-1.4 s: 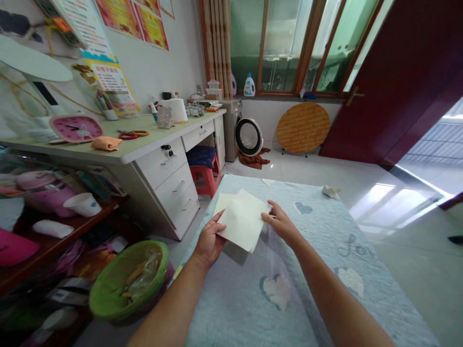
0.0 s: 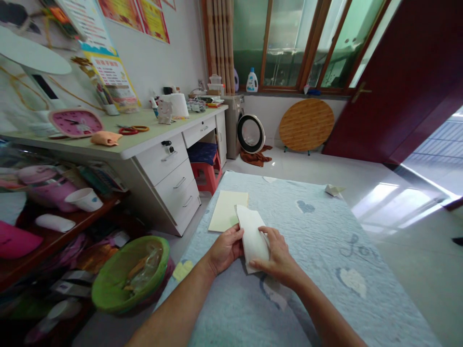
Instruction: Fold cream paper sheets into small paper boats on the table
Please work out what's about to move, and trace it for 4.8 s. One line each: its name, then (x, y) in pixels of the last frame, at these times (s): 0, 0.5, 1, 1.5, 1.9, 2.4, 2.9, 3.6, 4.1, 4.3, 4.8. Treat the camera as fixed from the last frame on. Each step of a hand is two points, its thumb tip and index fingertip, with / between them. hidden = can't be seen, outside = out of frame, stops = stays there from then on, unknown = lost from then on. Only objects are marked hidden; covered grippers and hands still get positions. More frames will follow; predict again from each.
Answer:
cream paper sheet: (252, 236) (252, 239) (248, 237) (255, 237) (254, 238) (255, 237) (254, 237) (254, 232) (256, 224) stops
left hand: (247, 229)/(252, 223) (243, 227)/(246, 228) (238, 230)/(237, 222) (240, 227)/(242, 224) (243, 229)/(245, 226) (251, 239)/(248, 228) (251, 238)/(248, 226) (239, 233)/(241, 227) (223, 219)/(226, 218) (223, 218)/(226, 217) (227, 218)/(229, 217)
right hand: (253, 262)/(257, 231) (255, 252)/(254, 232) (241, 279)/(250, 237) (252, 258)/(250, 265) (255, 256)/(258, 263) (254, 255)/(249, 258) (255, 251)/(252, 244) (276, 233)/(276, 238) (289, 231)/(287, 229) (288, 231)/(287, 228) (289, 228)/(293, 217)

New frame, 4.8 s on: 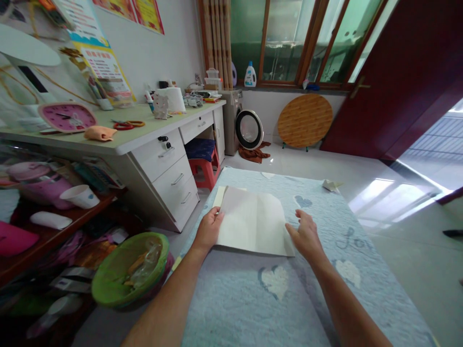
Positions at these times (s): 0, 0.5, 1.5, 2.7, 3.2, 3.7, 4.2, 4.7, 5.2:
cream paper sheet: (255, 222) (259, 230) (263, 237) (275, 240) (276, 239) (282, 241) (293, 230) (290, 255) (290, 262)
cream paper half sheet: hidden hidden hidden (240, 238) (238, 239) (237, 235) (235, 221) (231, 212) (232, 212)
left hand: (226, 213)/(228, 212) (230, 215)/(232, 216) (239, 214)/(246, 203) (256, 199)/(257, 204) (254, 199)/(253, 203) (253, 197)/(252, 202) (251, 191)/(249, 196) (246, 219)/(263, 208) (271, 281)/(279, 283)
right hand: (287, 222)/(291, 212) (273, 202)/(272, 207) (270, 206)/(270, 211) (269, 205)/(270, 209) (283, 214)/(284, 211) (294, 221)/(296, 216) (316, 211)/(318, 211) (322, 274)/(313, 273) (317, 292)/(307, 277)

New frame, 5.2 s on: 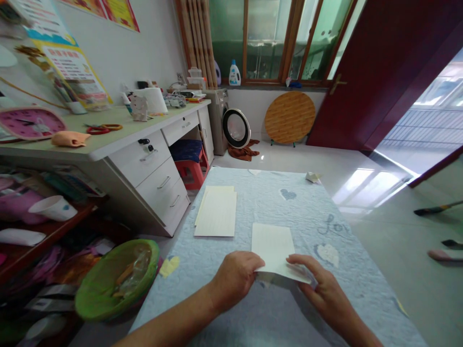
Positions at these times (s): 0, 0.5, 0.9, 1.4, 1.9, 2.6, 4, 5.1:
left hand: (257, 272)/(265, 273) (255, 251)/(256, 252) (253, 256)/(255, 243) (246, 251)/(252, 247) (242, 243)/(244, 227) (276, 291)/(279, 263) unknown
right hand: (299, 277)/(290, 264) (291, 258)/(292, 266) (290, 255)/(290, 247) (290, 256)/(285, 250) (290, 256)/(285, 251) (287, 254)/(282, 251) (290, 254)/(282, 244) (278, 259)/(269, 249)

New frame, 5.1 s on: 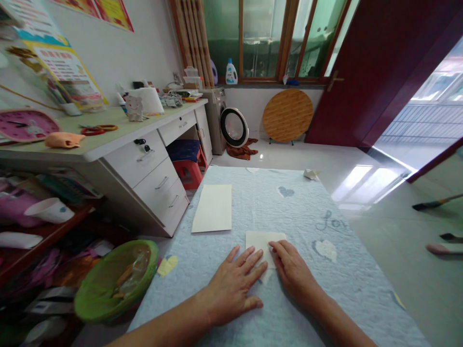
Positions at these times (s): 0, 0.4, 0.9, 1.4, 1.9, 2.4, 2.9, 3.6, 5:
cream paper sheet: (265, 247) (262, 247) (265, 249) (268, 250) (267, 244) (271, 260) (267, 259) (266, 252) (265, 251)
left hand: (265, 309)/(270, 264) (250, 308)/(256, 268) (249, 304)/(255, 270) (249, 293)/(254, 268) (263, 266)/(267, 261) (253, 252)/(259, 251) (255, 269)/(258, 271) (252, 255)/(252, 244) (251, 259)/(257, 255)
right hand: (276, 256)/(267, 246) (256, 258)/(262, 236) (275, 260)/(273, 234) (298, 263)/(290, 240) (281, 258)/(277, 265) (286, 265)/(277, 247) (281, 276)/(280, 279) (280, 253)/(281, 242) (278, 251)/(277, 250)

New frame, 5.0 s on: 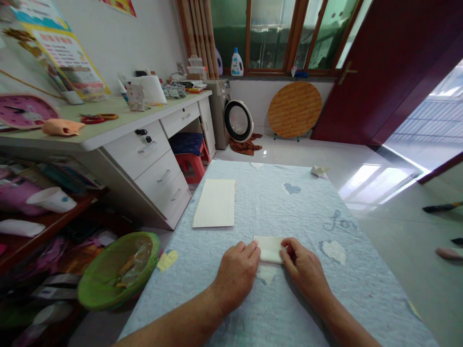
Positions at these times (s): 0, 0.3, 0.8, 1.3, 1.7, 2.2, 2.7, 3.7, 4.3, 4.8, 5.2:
left hand: (254, 258)/(260, 253) (259, 269)/(263, 256) (269, 292)/(265, 260) (269, 291)/(265, 258) (258, 296)/(260, 260) (251, 287)/(257, 263) (250, 287)/(256, 265) (259, 261)/(256, 246) (256, 258)/(264, 255) (262, 258)/(259, 264) (250, 257)/(261, 255)
right hand: (283, 250)/(282, 249) (283, 251)/(281, 248) (282, 253)/(276, 251) (269, 270)/(264, 267) (269, 270)/(262, 264) (265, 278)/(255, 261) (280, 279)/(271, 268) (284, 263)/(282, 233) (292, 259)/(287, 264) (282, 273)/(276, 265) (274, 274)/(274, 282)

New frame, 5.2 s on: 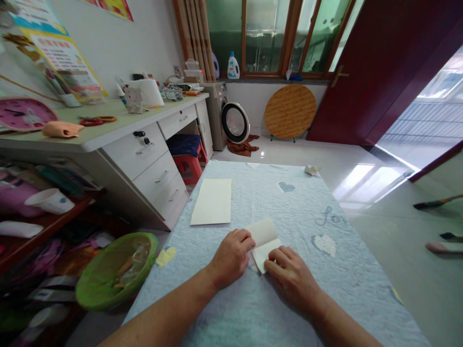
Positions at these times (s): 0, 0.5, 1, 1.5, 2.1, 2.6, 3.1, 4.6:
left hand: (245, 251)/(255, 250) (249, 252)/(255, 253) (253, 252)/(254, 251) (255, 254)/(260, 252) (259, 274)/(265, 261) (260, 276)/(265, 262) (259, 277)/(263, 264) (256, 274)/(261, 262)
right hand: (268, 266)/(268, 274) (269, 257)/(272, 265) (270, 250)/(274, 259) (270, 249)/(275, 259) (271, 248)/(276, 257) (271, 248)/(276, 256) stops

